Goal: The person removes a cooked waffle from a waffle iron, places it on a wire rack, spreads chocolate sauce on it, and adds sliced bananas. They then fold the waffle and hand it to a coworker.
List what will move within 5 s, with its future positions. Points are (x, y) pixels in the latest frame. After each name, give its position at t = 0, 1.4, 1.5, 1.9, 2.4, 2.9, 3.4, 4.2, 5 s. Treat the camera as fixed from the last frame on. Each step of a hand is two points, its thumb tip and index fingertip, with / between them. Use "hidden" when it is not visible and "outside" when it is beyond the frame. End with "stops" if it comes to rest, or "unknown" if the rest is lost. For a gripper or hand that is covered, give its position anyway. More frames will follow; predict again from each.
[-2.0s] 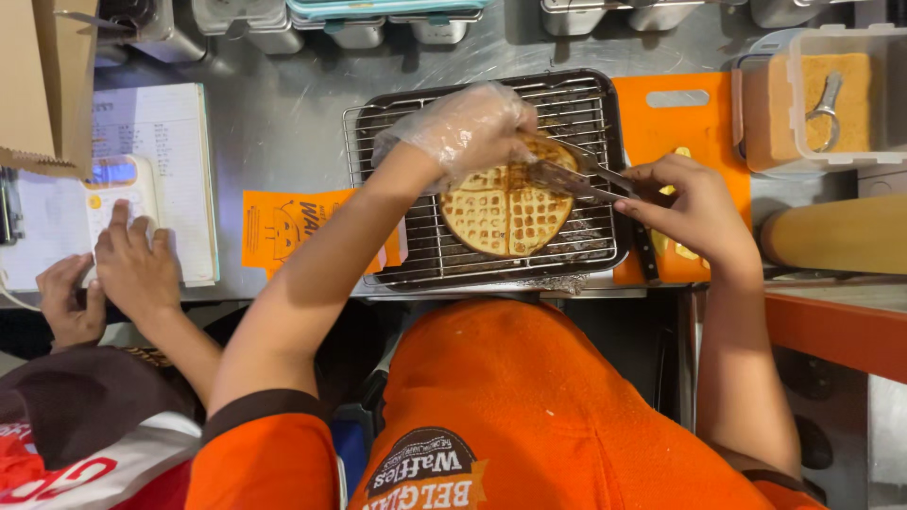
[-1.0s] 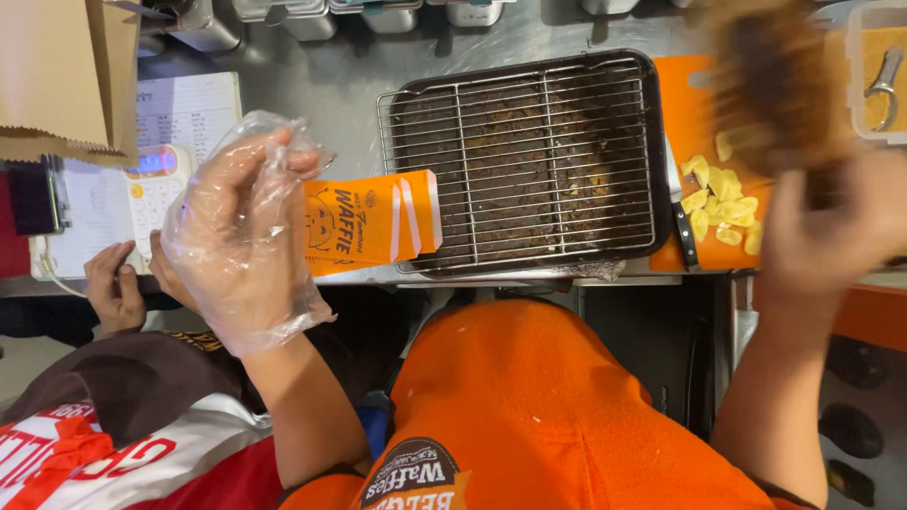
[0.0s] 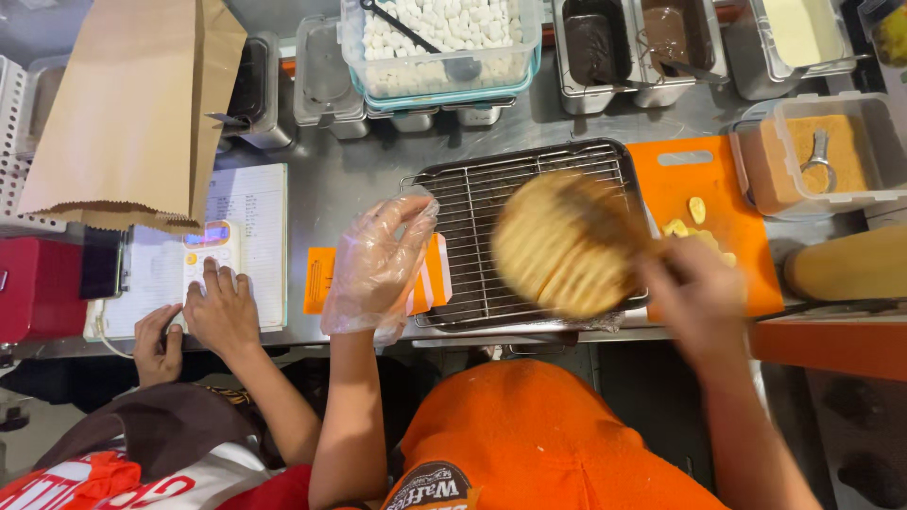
round golden waffle: (570, 244) (732, 127) (562, 217) (794, 132) (800, 144) (528, 237) (537, 243) (535, 258) (535, 244)
metal tongs: (626, 235) (730, 196) (611, 251) (775, 213) (784, 201) (600, 246) (618, 302) (611, 321) (665, 279)
left hand: (427, 222)/(425, 206) (452, 211)/(447, 183) (444, 212)/(439, 183) (414, 236)/(409, 218) (441, 237)/(435, 226) (509, 195)/(509, 186) (535, 253)/(531, 207) (562, 252)/(569, 204) (560, 247)/(532, 191)
right hand: (646, 268)/(658, 261) (734, 213)/(747, 212) (633, 269)/(638, 260) (765, 231)/(780, 233) (785, 238)/(795, 240) (625, 278)/(627, 268) (636, 327)/(642, 316) (618, 346)/(622, 329) (662, 296)/(678, 289)

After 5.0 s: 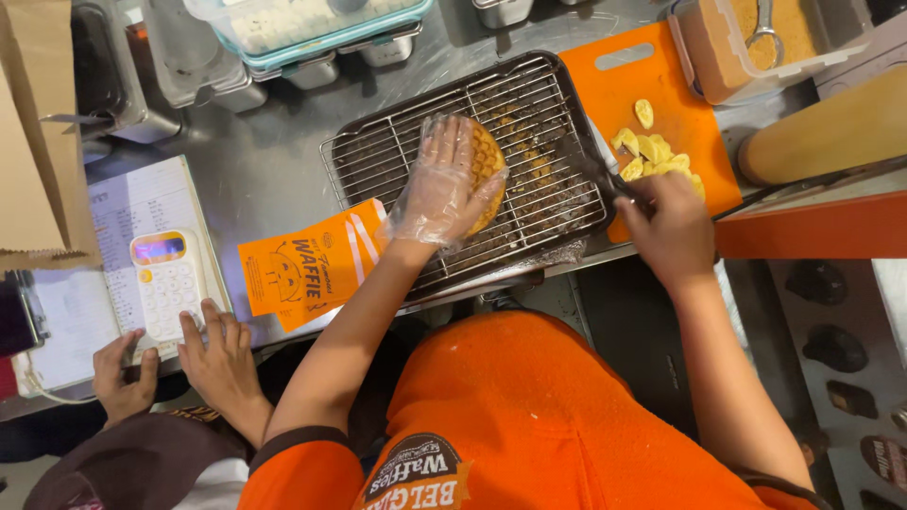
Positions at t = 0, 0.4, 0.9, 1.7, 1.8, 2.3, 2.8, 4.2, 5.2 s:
round golden waffle: (475, 177) (470, 176) (468, 201) (465, 199) (464, 202) (441, 198) (470, 203) (543, 134) (462, 213)
metal tongs: (612, 184) (522, 297) (548, 196) (524, 310) (546, 275) (518, 247) (490, 240) (566, 168) (512, 229)
left hand: (500, 175)/(459, 119) (487, 167)/(457, 114) (489, 174)/(487, 134) (486, 171)/(485, 134) (487, 178)/(487, 147) (448, 194)/(457, 149) (460, 208)/(475, 185) (358, 248)/(328, 248) (370, 265)/(330, 245)
right hand: (611, 203)/(626, 192) (541, 314)/(545, 296) (559, 219)/(571, 212) (538, 327)/(544, 310) (551, 304)/(561, 290) (528, 270)/(537, 261) (512, 261)/(521, 239) (572, 185)/(585, 181) (525, 231)/(531, 221)

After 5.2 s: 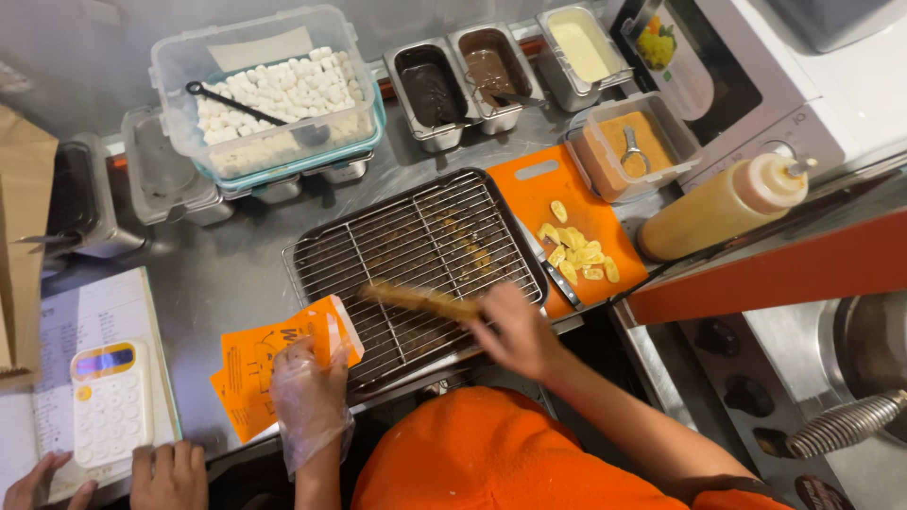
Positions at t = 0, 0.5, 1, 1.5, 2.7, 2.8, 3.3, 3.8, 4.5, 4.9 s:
round golden waffle: (418, 300) (473, 235) (506, 202) (398, 336) hidden hidden hidden hidden hidden hidden
metal tongs: (465, 312) (507, 258) (535, 236) (425, 340) (531, 338) (525, 339) (512, 294) (534, 335) outside outside
orange paper waffle sleeve: (286, 354) (283, 355) (283, 360) (282, 352) (413, 337) (413, 335) (330, 252) (302, 265) (302, 265) hidden
left hand: (331, 358)/(291, 341) (112, 439)/(54, 413) (326, 359)/(322, 367) (319, 351)/(319, 362) (383, 341)/(376, 318) (380, 344)/(377, 318) (296, 259)/(286, 245) (252, 277)/(253, 269) (341, 288)/(339, 259) outside
right hand: (476, 313)/(481, 303) (509, 273)/(516, 266) (533, 242)/(547, 243) (446, 348)/(457, 338) (505, 336)/(491, 330) (497, 336)/(484, 331) (520, 299)/(517, 297) (538, 335)/(528, 328) (418, 499)/(418, 438) outside

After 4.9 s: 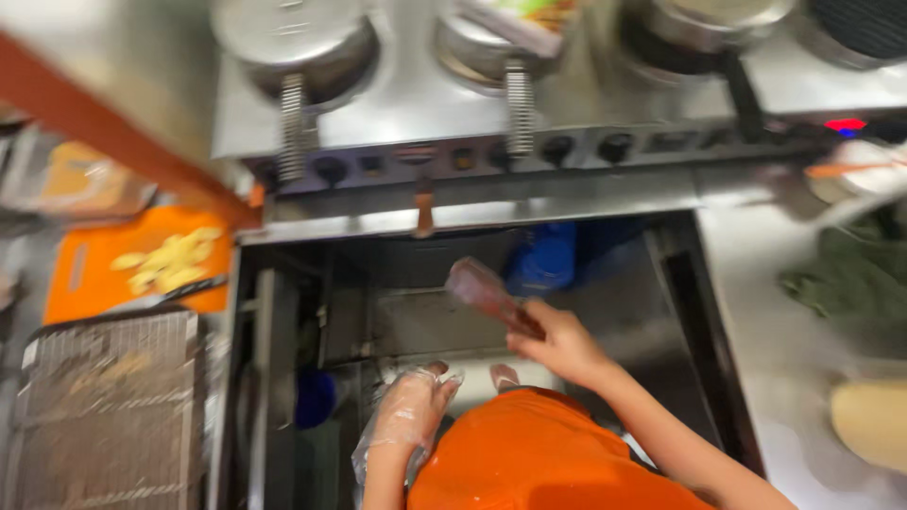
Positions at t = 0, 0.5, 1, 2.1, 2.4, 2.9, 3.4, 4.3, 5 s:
metal tongs: (503, 306) (748, 298) (759, 112) (692, 113) (483, 72) (397, 39) (361, 53) outside (337, 29)
round golden waffle: hidden hidden hidden (310, 58) (310, 58) (310, 58) (308, 53) (309, 33) (311, 30)
round steel waffle iron lid with spring handle: (293, 35) (293, 35) (293, 35) outside hidden hidden hidden hidden hidden
left hand: (449, 382)/(437, 373) (598, 370)/(583, 347) (522, 287)/(510, 297) outside unknown
right hand: (508, 338)/(518, 326) (715, 304)/(717, 294) (743, 108)/(732, 92) (648, 138)/(650, 151) (512, 103)/(514, 60) (444, 50)/(416, 11) (415, 28)/(402, 26) outside (361, 9)/outside

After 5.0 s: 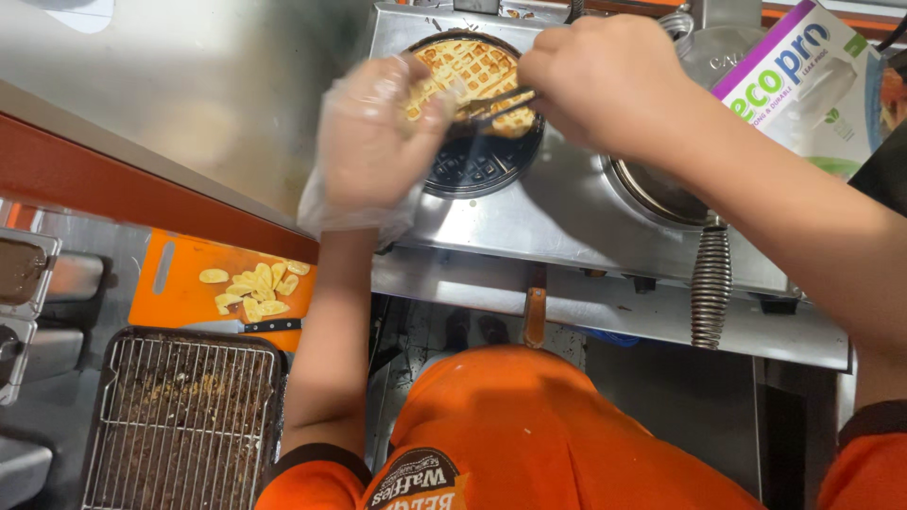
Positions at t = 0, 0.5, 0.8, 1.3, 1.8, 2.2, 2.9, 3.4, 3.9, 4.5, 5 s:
metal tongs: (507, 103) (523, 81) (513, 134) (488, 264) (255, 364) (313, 364) (323, 298) (309, 281) (319, 296) (294, 326) (227, 365)
round golden waffle: (468, 82) (481, 80) (452, 138) (390, 258) (198, 387) (224, 401) (216, 412) (216, 412) (227, 407) (235, 411) (180, 444)
left hand: (435, 97)/(414, 77) (433, 53)/(427, 39) (372, 64)/(377, 45) (322, 273)/(353, 221) (115, 476)/(139, 393) (188, 460)/(163, 443) (312, 396)/(254, 365) (327, 370)/(273, 339) (232, 381)/(171, 369) (214, 374)/(204, 366) (140, 458)/(119, 448)

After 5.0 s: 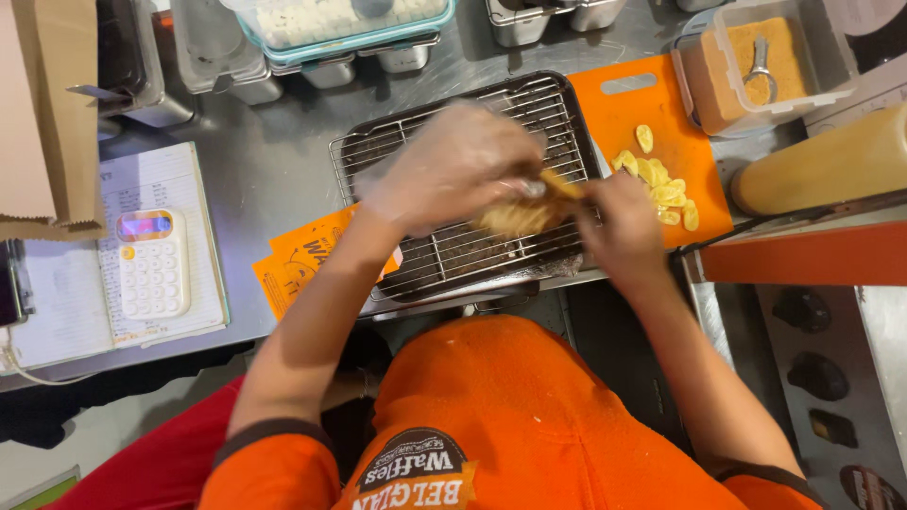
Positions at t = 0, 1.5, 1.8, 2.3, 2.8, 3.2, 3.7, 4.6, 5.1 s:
metal tongs: (574, 198) (678, 138) (523, 203) (539, 211) (503, 229) (670, 139) (701, 144) (619, 163) (570, 171)
round golden waffle: (522, 207) (694, 80) (473, 193) (494, 222) (436, 241) (670, 46) (720, 43) (567, 128) (497, 169)
left hand: (528, 191)/(530, 166) (383, 162)/(355, 136) (444, 136)/(448, 129) (478, 212)/(476, 171) (324, 177)/(311, 143) (300, 194)/(289, 171) (312, 201)/(303, 179) (324, 203)/(325, 190) (315, 206)/(310, 191)
right hand: (587, 207)/(594, 190) (670, 185)/(685, 182) (548, 238)/(557, 226) (550, 222)/(556, 201) (532, 232)/(543, 226) (653, 164)/(671, 161) (667, 170)/(681, 162) (621, 183)/(635, 174) (583, 197)/(589, 185)

